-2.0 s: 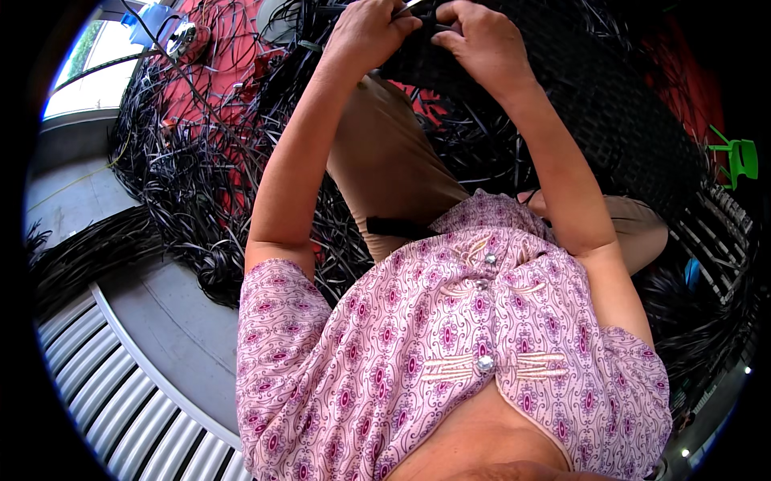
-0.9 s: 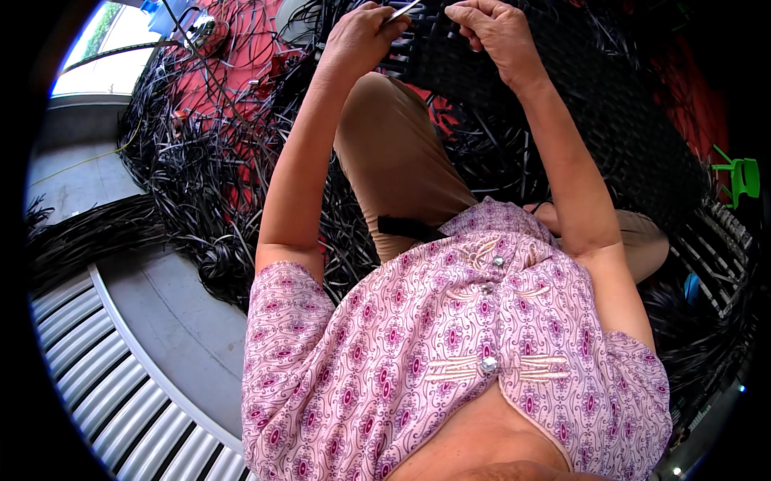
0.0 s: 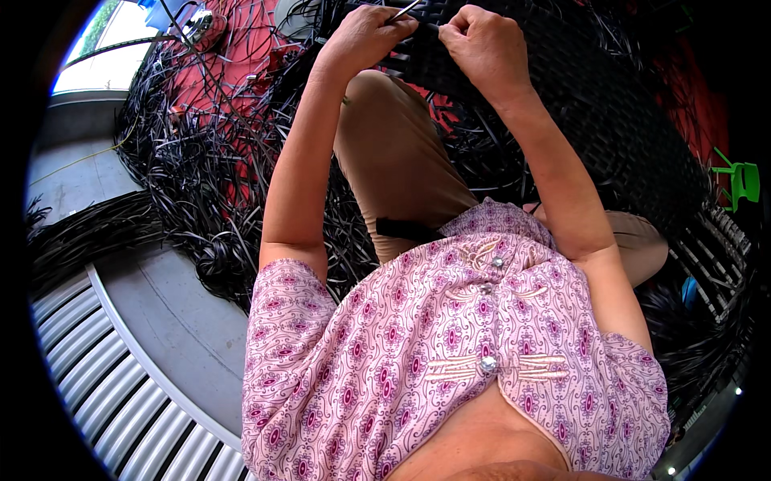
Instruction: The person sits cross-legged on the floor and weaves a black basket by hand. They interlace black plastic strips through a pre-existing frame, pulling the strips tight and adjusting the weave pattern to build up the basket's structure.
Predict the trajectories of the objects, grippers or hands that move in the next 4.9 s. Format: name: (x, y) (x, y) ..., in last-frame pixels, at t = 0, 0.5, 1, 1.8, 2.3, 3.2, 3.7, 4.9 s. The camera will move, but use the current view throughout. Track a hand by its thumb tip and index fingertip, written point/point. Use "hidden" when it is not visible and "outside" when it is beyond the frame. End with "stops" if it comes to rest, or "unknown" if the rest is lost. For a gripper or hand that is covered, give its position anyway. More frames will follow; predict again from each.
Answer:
black woven basket frame: (578, 99) (578, 99) (578, 99) (578, 99) (578, 99) (578, 99) (479, 33) (572, 72)
flat metal weaving blade: (406, 10) (348, 2) (299, 2) (221, 17) hidden hidden hidden (428, 22)
black plastic strip: (430, 25) (422, 26) (363, 25) (302, 22) (355, 10) (360, 38) (384, 35) (460, 51)
left hand: (412, 25)/(407, 23) (413, 23)/(409, 22) (327, 17)/(327, 24) (236, 26)/(229, 34) (310, 7)/(308, 4) (339, 35)/(340, 33) (356, 33)/(355, 37) (439, 49)/(437, 51)
right hand: (451, 23)/(462, 30) (433, 33)/(446, 26) (515, 140)/(494, 134) (632, 136)/(636, 127) (585, 108)/(593, 100) (586, 112)/(590, 100) outside (494, 101)/(487, 90)

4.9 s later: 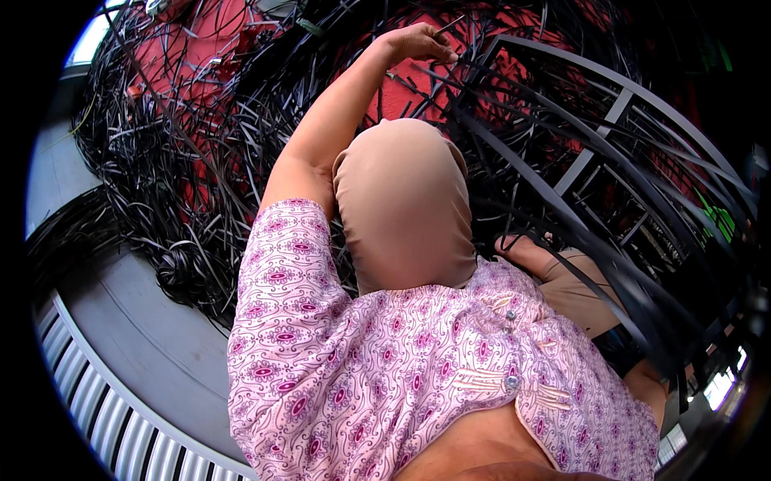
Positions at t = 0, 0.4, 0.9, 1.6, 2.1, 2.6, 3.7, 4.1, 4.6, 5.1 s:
black woven basket frame: (638, 216) (646, 208) (638, 209) (597, 133) (606, 137) (612, 141) (588, 162) (590, 155) stops
flat metal weaving blade: (448, 25) (474, 7) (461, 31) (205, 70) hidden hidden (500, 62) (443, 45) (304, 4) (301, 91)
black plastic strip: (479, 70) (489, 54) (486, 81) (306, 41) (269, 5) (501, 23) (473, 75) (463, 94) (397, 59) hidden
left hand: (455, 62)/(451, 62) (455, 43)/(450, 43) (454, 68)/(450, 66) (199, 74)/(195, 80) (146, 43)/(145, 49) (487, 2)/outside (486, 75)/(456, 52) (449, 88)/(410, 80) (339, 40)/(315, 49) outside
right hand: (529, 183)/(521, 161) (576, 200)/(570, 180) (689, 222)/(690, 201) outside (579, 42)/(586, 32) (551, 90)/(572, 62) (512, 172)/(516, 129) (494, 191)/(519, 144) (486, 186)/(522, 130) (502, 171)/(556, 108)

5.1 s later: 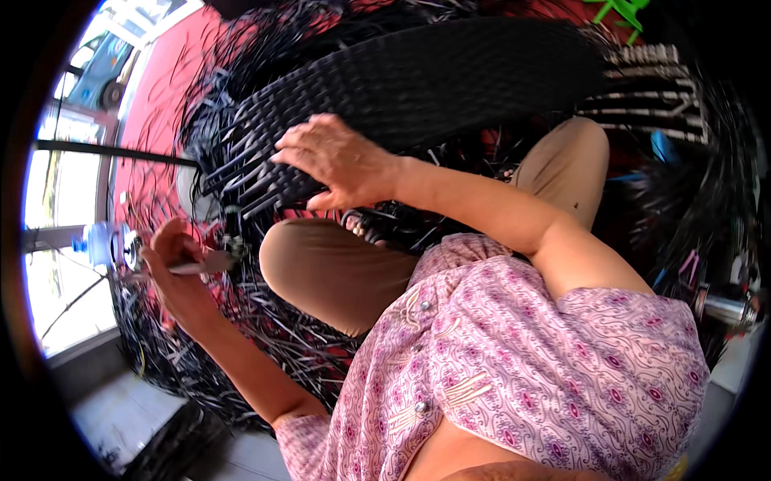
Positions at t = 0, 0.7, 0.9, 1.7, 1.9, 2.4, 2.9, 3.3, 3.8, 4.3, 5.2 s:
black woven basket frame: (404, 90) (434, 49) (441, 46) (434, 60) (442, 56) (442, 60) (454, 71) (450, 109) (423, 131) (447, 136) (447, 147)
flat metal weaving blade: (205, 263) (684, 133) (722, 247) hidden hidden hidden hidden hidden hidden hidden hidden
left hand: (142, 248)/(174, 219) (349, 46)/(314, 31) (350, 42)/(320, 27) (359, 47)/(328, 30) (363, 45)/(330, 29) (367, 50)/(338, 29) (363, 24)/(335, 47) (297, 38)/(286, 63) (274, 65)/(265, 69) (526, 88)/(526, 77) (533, 98)/(528, 96)
right hand: (311, 208)/(280, 161) (670, 164)/(667, 155) (710, 249)/(715, 250) (685, 187)/(689, 179) (599, 109)/(586, 104) (558, 71)/(552, 77) (567, 97)/(566, 108) (538, 157)/(530, 161) (578, 193)/(565, 189) (584, 99)/(586, 93) (589, 126)/(588, 122)

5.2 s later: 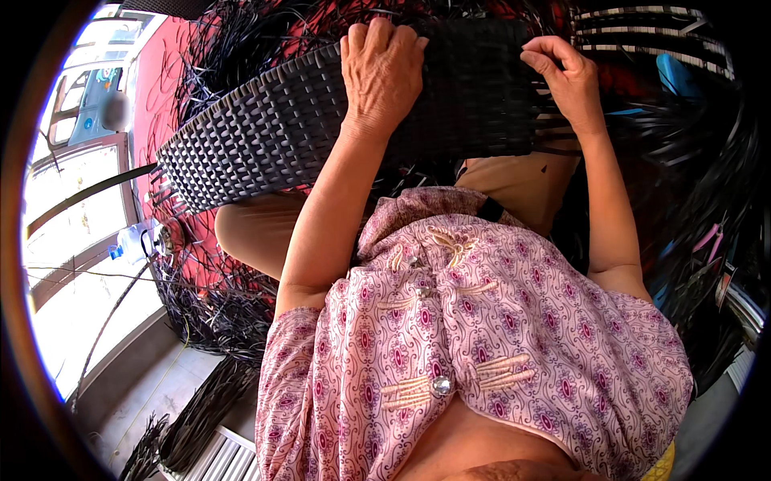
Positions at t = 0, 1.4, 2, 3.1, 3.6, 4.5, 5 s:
black woven basket frame: (367, 111) (302, 132) (289, 135) (273, 152) (261, 160) (240, 166) (236, 172)
left hand: (421, 40)/(410, 41) (332, 73)/(321, 73) (337, 92)/(330, 91) (262, 122)/(255, 117) (211, 142)/(207, 136) (216, 147)/(208, 143) (177, 158)/(173, 154)
right hand: (526, 54)/(528, 49) (367, 72)/(368, 69) (364, 87)/(362, 83) (277, 124)/(269, 118) (238, 135)/(227, 129) (217, 142)/(211, 138) (215, 148)/(209, 146)

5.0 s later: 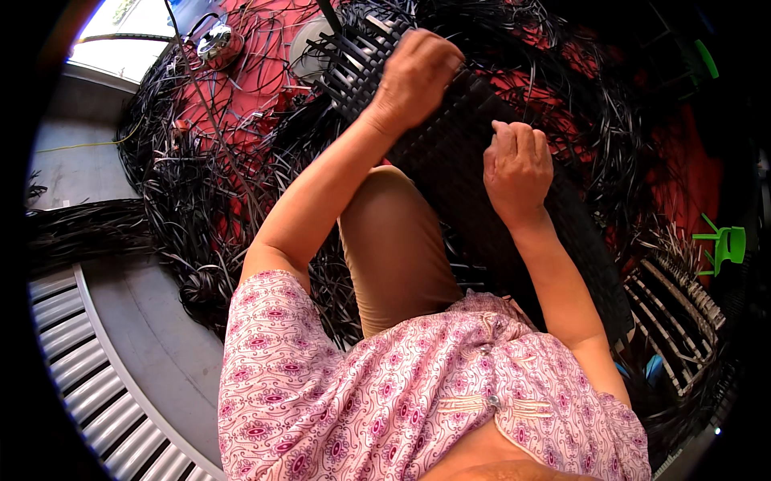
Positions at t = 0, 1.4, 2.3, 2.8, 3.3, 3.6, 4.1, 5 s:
black woven basket frame: (488, 180) (515, 199) (529, 241) (546, 256) (559, 272) (550, 269) (574, 287) (555, 285)
left hand: (456, 67)/(461, 60) (406, 57)/(407, 50) (513, 166)/(526, 157) (563, 220)/(577, 211) (590, 253)/(594, 249) (580, 250)/(583, 247) (604, 308)/(614, 303) (612, 303)/(622, 280)
right hand: (498, 134)/(500, 126) (439, 145)/(441, 120) (529, 213)/(538, 197) (568, 277)/(595, 265) (602, 296)/(613, 294) (591, 294)/(601, 294) (613, 317)/(618, 318) (594, 333)/(600, 330)

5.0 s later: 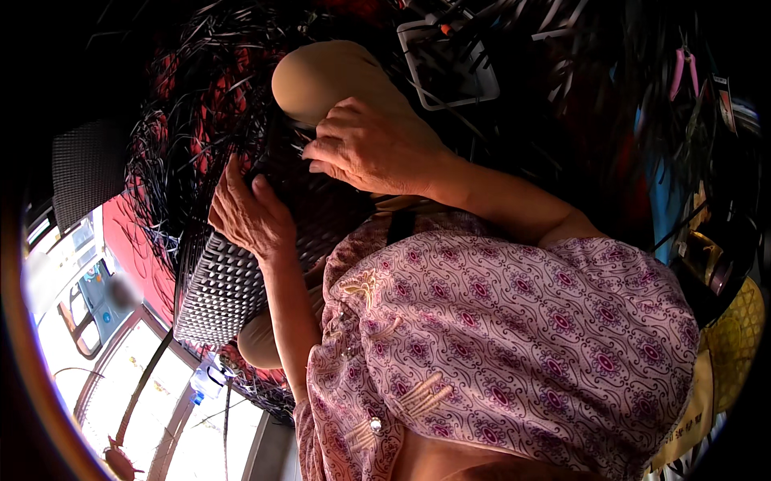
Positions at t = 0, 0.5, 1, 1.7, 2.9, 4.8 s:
black woven basket frame: (271, 240) (284, 255) (271, 259) (268, 257) (222, 354) (222, 354)
black plastic strip: hidden hidden hidden hidden (167, 179) (279, 183)
left hand: (257, 172)/(233, 155) (243, 184)/(232, 169) (223, 204)/(215, 189) (236, 191)/(225, 179) (232, 273)/(260, 195) (217, 239)/(223, 222)
right hand: (316, 171)/(315, 153) (538, 83)/(537, 87) (539, 100)/(540, 105) (527, 117)/(529, 121) (261, 223)/(270, 226) (353, 178)/(352, 179)

